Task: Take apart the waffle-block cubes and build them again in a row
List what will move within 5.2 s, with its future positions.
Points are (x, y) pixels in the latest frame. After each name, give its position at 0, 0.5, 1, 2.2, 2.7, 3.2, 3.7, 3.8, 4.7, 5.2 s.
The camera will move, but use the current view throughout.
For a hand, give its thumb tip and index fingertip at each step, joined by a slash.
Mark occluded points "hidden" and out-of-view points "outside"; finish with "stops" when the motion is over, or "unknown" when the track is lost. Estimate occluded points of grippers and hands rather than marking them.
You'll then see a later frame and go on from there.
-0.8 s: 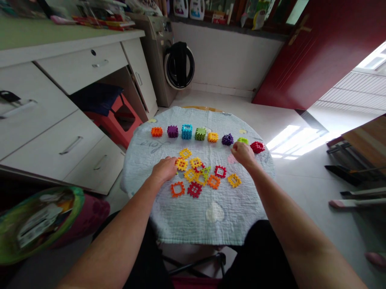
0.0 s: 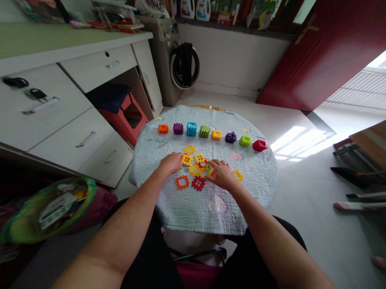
lime green triangular waffle tile: (209, 169) (208, 170) (213, 163) (215, 164) (214, 164) (210, 169) (204, 164) (204, 163) (205, 162) (207, 160)
lime green triangular waffle tile: (178, 171) (178, 171) (178, 171) (178, 171) (180, 172) (181, 170) (201, 164) (202, 163) (203, 159) (205, 157)
left hand: (181, 162)/(183, 159) (181, 162)/(184, 159) (181, 167)/(183, 166) (174, 156)/(176, 148) (171, 175)/(172, 174) (178, 175)/(177, 175) (200, 169)/(203, 165) (200, 169)/(204, 165) (208, 161)/(203, 162) (206, 158)/(203, 159)
right hand: (207, 176)/(207, 164) (211, 174)/(209, 168) (217, 166)/(215, 166) (221, 169)/(215, 163) (219, 168)/(216, 164) (212, 170)/(211, 168) (203, 168)/(206, 161) (203, 167)/(205, 161) (204, 166)/(208, 161) (205, 165)/(208, 156)

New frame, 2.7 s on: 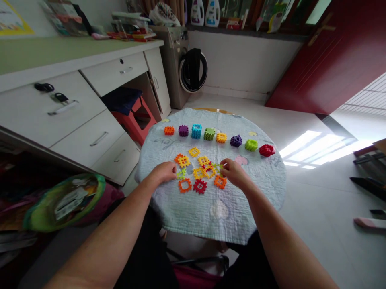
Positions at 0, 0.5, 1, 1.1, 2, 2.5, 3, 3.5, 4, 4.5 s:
lime green triangular waffle tile: (218, 167) (213, 172) (206, 166) (207, 166) (208, 165) (210, 162) (217, 160) (254, 140) stops
lime green triangular waffle tile: (182, 173) (183, 172) (202, 167) (203, 166) (204, 162) (207, 159) (216, 159) (253, 141) stops
left hand: (174, 176)/(175, 175) (181, 177)/(180, 176) (203, 172)/(206, 168) (202, 172)/(207, 168) (211, 164)/(206, 164) (209, 161)/(205, 161) (209, 160)/(205, 159) (195, 152)/(191, 151) (192, 152)/(189, 150) (184, 154)/(183, 152)
right hand: (222, 172)/(219, 167) (215, 174)/(214, 171) (205, 170)/(208, 164) (206, 170)/(208, 164) (207, 168)/(211, 164) (208, 168)/(211, 159) (217, 163)/(216, 159) (254, 143)/(258, 140) (250, 141)/(257, 142) (238, 173)/(238, 173)

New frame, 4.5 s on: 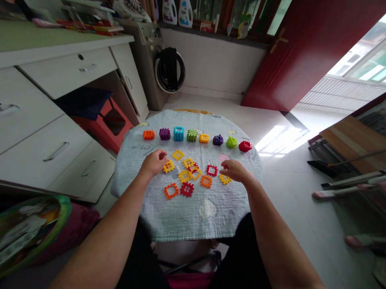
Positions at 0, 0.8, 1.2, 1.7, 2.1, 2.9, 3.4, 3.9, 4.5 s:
yellow open-frame waffle tile: (195, 173) (196, 173) (204, 162) (205, 161) (209, 158) (207, 158) (198, 163) (188, 161) (189, 161)
yellow window waffle tile: (168, 166) (168, 166) (169, 167) (172, 169) (173, 173) (173, 170) stops
left hand: (167, 159)/(166, 156) (167, 172)/(168, 161) (167, 167)/(168, 165) (172, 174)/(174, 171) (171, 179)/(174, 172) (171, 174)/(171, 173) (166, 172)/(170, 165) (169, 167)/(171, 164) (169, 167)/(171, 165)
right hand: (222, 171)/(222, 171) (198, 178)/(197, 167) (207, 165)/(205, 170) (209, 160)/(208, 157) (214, 160)/(215, 154) (207, 163)/(208, 153) (201, 167)/(194, 157) (192, 166)/(184, 162) (193, 166)/(190, 159)

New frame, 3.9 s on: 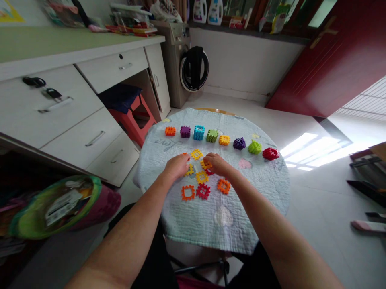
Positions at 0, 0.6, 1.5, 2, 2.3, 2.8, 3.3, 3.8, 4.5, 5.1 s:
yellow open-frame waffle tile: (206, 162) (208, 162) (223, 138) stops
yellow window waffle tile: (205, 165) (207, 164) (223, 139) (222, 139) (223, 139) (225, 140) hidden hidden hidden hidden
yellow window waffle tile: (189, 170) (189, 170) (189, 170) (189, 170) (189, 170) (190, 170) (195, 172) (199, 175) (196, 170) (189, 169)
yellow square waffle tile: (202, 177) (202, 177) (202, 177) (202, 177) (202, 177) (202, 177) (204, 177) (200, 176) (196, 172) (190, 171)
left hand: (188, 166)/(190, 162) (188, 165)/(190, 163) (187, 165)/(188, 162) (187, 165)/(188, 161) (186, 164)/(187, 161) (185, 170)/(190, 165) (203, 179)/(201, 174) (198, 178)/(198, 175) (195, 177)/(195, 167) (189, 174)/(189, 169)
right hand: (210, 167)/(203, 162) (212, 167)/(208, 160) (224, 145)/(224, 136) (222, 146)/(223, 137) (223, 146)/(224, 130) (225, 185)/(219, 175) (221, 183)/(215, 179) (225, 182)/(221, 177) (237, 176)/(234, 173) (243, 176)/(240, 171)

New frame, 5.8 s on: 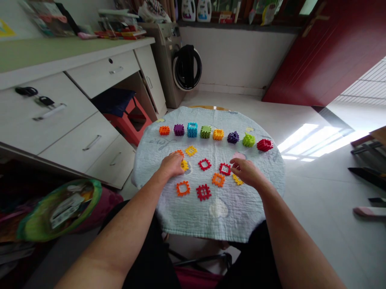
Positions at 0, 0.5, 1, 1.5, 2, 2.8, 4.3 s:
yellow window waffle tile: (184, 165) (186, 164) (186, 165) (191, 167) (202, 154) (220, 131) (219, 131)
yellow square waffle tile: (185, 167) (186, 166) (186, 167) (192, 169) (202, 156) (220, 132) (220, 132)
left hand: (183, 170)/(182, 165) (186, 170)/(184, 164) (187, 170)/(185, 165) (191, 173)/(191, 166) (204, 160)/(204, 151) (221, 135)/(220, 129) (193, 157)/(192, 150)
right hand: (233, 169)/(230, 165) (233, 169)/(230, 166) (234, 168)/(231, 165) (220, 173)/(217, 170) (220, 175)/(216, 171) (226, 174)/(223, 172) (236, 169)/(232, 164)

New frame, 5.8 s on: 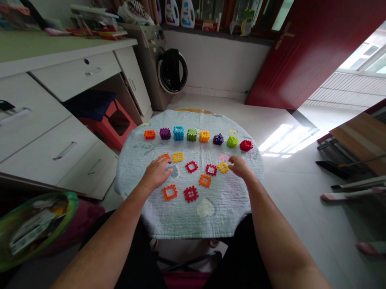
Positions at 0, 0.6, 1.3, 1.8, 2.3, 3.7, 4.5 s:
yellow cut-out waffle tile: (178, 157) (178, 157) (182, 163) (182, 172) (181, 172) (221, 160) (222, 159)
yellow patterned waffle tile: (224, 167) (220, 163) (221, 164) (220, 159) stops
left hand: (171, 169)/(172, 164) (169, 167)/(171, 162) (183, 163)/(182, 164) (180, 165)/(183, 166) (163, 160)/(167, 161) (163, 156)/(161, 154) (166, 157)/(162, 153)
right hand: (229, 166)/(227, 162) (221, 168)/(222, 161) (221, 167)/(221, 161) (221, 164)/(218, 155) (185, 177)/(182, 167) (220, 164)/(219, 158) (220, 165)/(220, 157)

